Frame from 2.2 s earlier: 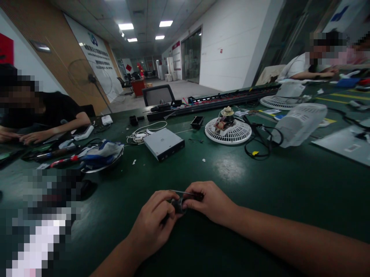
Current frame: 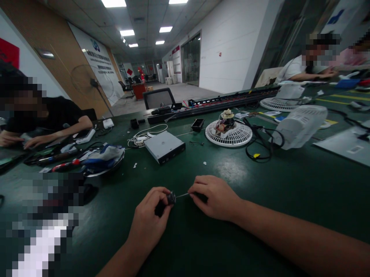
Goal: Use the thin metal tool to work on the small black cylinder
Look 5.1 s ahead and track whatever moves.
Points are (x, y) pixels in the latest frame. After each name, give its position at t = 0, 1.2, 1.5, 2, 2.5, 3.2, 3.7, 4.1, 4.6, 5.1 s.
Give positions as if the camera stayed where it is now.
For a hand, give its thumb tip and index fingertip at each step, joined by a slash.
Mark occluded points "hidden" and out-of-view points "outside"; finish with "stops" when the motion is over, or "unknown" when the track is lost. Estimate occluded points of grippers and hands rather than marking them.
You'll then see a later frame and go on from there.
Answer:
small black cylinder: (169, 199) (173, 202) (164, 195) (167, 199) (177, 217) (164, 197) (168, 201) (168, 201) (167, 206) (169, 205)
thin metal screwdriver: (188, 194) (189, 195) (189, 192) (195, 212) (196, 221) (186, 192) (187, 193) (188, 195) (188, 200) (189, 195)
small round metal cap: hidden (186, 212) (186, 212) (183, 202) (177, 199) (169, 195) (174, 199) (175, 199) hidden hidden
left hand: (167, 203)/(166, 207) (169, 205)/(171, 211) (163, 199)/(165, 186) (167, 203)/(171, 189) (180, 219)/(187, 209) (165, 201)/(164, 193) (167, 205)/(171, 196) (168, 204)/(172, 195) (168, 204)/(176, 194) (170, 205)/(178, 197)
right hand: (193, 195)/(189, 195) (193, 198)/(191, 199) (189, 200)/(189, 195) (188, 205)/(186, 205) (191, 211)/(189, 207) (191, 192)/(186, 193) (192, 194)/(188, 195) (192, 196)/(189, 197) stops

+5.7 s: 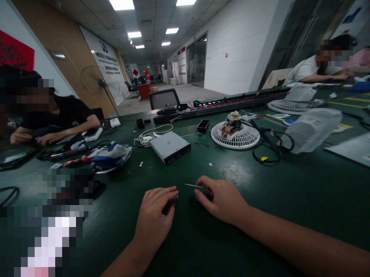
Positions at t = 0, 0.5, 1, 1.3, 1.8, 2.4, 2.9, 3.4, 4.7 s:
small black cylinder: (172, 202) (170, 200) (180, 210) (186, 215) (168, 196) (173, 198) (172, 199) (166, 189) (174, 200)
thin metal screwdriver: (199, 188) (196, 198) (198, 202) (195, 202) (192, 193) (192, 189) (191, 192) (193, 187) (193, 206)
small round metal cap: (197, 196) hidden hidden hidden (174, 192) (179, 197) (186, 200) (186, 200) hidden
left hand: (171, 201)/(180, 194) (172, 201)/(175, 187) (184, 212)/(187, 194) (188, 219)/(196, 205) (170, 198)/(166, 199) (172, 202)/(173, 204) (172, 201)/(173, 204) (167, 194)/(167, 190) (173, 204)/(179, 193)
right hand: (197, 192)/(197, 189) (198, 199)/(196, 194) (192, 205)/(188, 204) (195, 210)/(194, 206) (196, 195)/(188, 192) (199, 191)/(190, 188) (199, 194)/(190, 192) (198, 190)/(194, 192) (193, 208)/(189, 203)

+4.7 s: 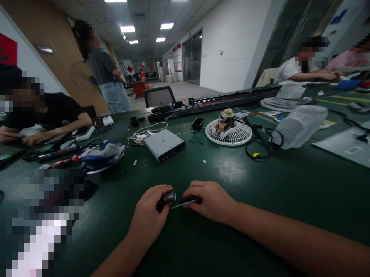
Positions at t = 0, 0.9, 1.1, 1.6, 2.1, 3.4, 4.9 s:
small black cylinder: (168, 198) (175, 206) (177, 208) (179, 210) (163, 192) (166, 198) (174, 209)
thin metal screwdriver: (187, 202) (188, 205) (191, 204) (186, 199) (186, 186) (187, 192) (188, 209)
left hand: (166, 202)/(173, 190) (176, 208)/(184, 198) (177, 209)/(186, 200) (177, 210)/(187, 202) (164, 195)/(165, 188) (167, 199)/(172, 192) (178, 211)/(183, 201)
right hand: (186, 205)/(183, 200) (187, 203)/(183, 205) (187, 207)/(185, 207) (187, 207)/(189, 201) (191, 186)/(187, 186) (190, 195)/(187, 194) (187, 205)/(183, 205)

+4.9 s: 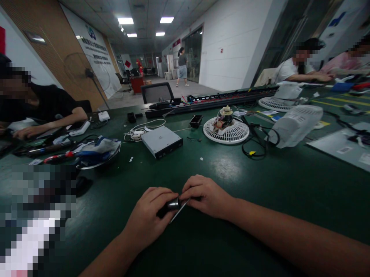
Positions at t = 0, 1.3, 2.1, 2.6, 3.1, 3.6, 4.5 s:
small black cylinder: (170, 205) (163, 193) (162, 192) (163, 192) (173, 203) (175, 208) (160, 192)
thin metal screwdriver: (184, 205) (184, 188) (186, 183) (188, 183) (192, 211) (192, 209) (182, 183)
left hand: (174, 207)/(179, 198) (166, 197)/(169, 187) (164, 195)/(167, 185) (164, 196)/(168, 182) (176, 207)/(182, 196) (175, 208)/(183, 202) (162, 194)/(162, 186)
right hand: (183, 201)/(179, 202) (188, 187)/(185, 188) (188, 184)/(187, 182) (186, 185)/(182, 182) (180, 202)/(181, 199) (181, 207)/(183, 196) (187, 186)/(180, 182)

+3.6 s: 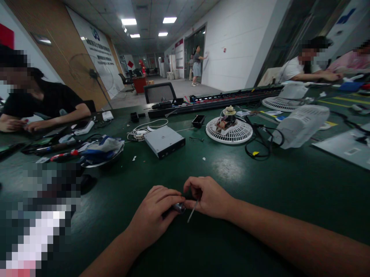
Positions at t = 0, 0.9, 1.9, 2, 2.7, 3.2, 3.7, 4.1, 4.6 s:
small black cylinder: (177, 207) (162, 190) (164, 191) (166, 191) (166, 191) (162, 189) (170, 198) (175, 204) (178, 210)
thin metal screwdriver: (194, 208) (185, 183) (185, 191) (185, 189) (189, 187) (198, 168) (200, 183) (197, 188) (193, 188)
left hand: (177, 207)/(185, 201) (164, 193)/(165, 185) (166, 194)/(168, 185) (166, 195)/(169, 185) (166, 195)/(170, 187) (163, 192)/(164, 185) (170, 201)/(175, 193) (177, 206)/(181, 198) (180, 209)/(187, 203)
right hand: (183, 206)/(186, 195) (190, 185)/(183, 181) (189, 193)/(183, 191) (189, 192)/(183, 190) (188, 190)/(185, 191) (188, 182)/(197, 179) (184, 201)/(202, 192) (185, 200)/(202, 197) (187, 206)/(196, 199)

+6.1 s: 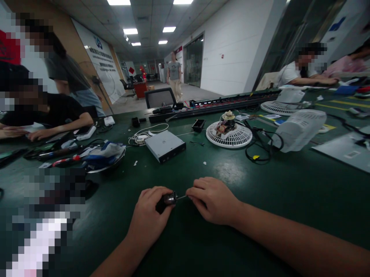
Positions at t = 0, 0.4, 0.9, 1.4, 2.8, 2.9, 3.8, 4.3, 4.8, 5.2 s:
small black cylinder: (168, 199) (165, 195) (168, 197) (172, 200) (169, 197) (164, 194) (169, 200) (169, 198) (170, 198) (176, 206)
thin metal screwdriver: (187, 196) (193, 180) (189, 197) (190, 202) (190, 178) (188, 184) (187, 196) (191, 188) (195, 211) (194, 218)
small round metal cap: hidden (184, 201) (183, 198) (182, 194) (176, 196) (170, 191) (176, 199) (183, 202) (186, 202) (183, 204)
left hand: (170, 203)/(174, 195) (167, 198)/(170, 190) (168, 202)/(172, 193) (172, 204)/(175, 196) (171, 201)/(172, 192) (166, 197)/(166, 187) (170, 202)/(175, 196) (169, 202)/(174, 193) (169, 203)/(173, 190) (177, 211)/(181, 197)
right hand: (192, 197)/(188, 197) (192, 190)/(198, 188) (188, 200)/(187, 197) (191, 198)/(181, 192) (191, 190)/(190, 181) (195, 186)/(191, 185) (191, 195)/(187, 196) (191, 193)/(193, 193) (188, 205)/(186, 200) (186, 205)/(186, 208)

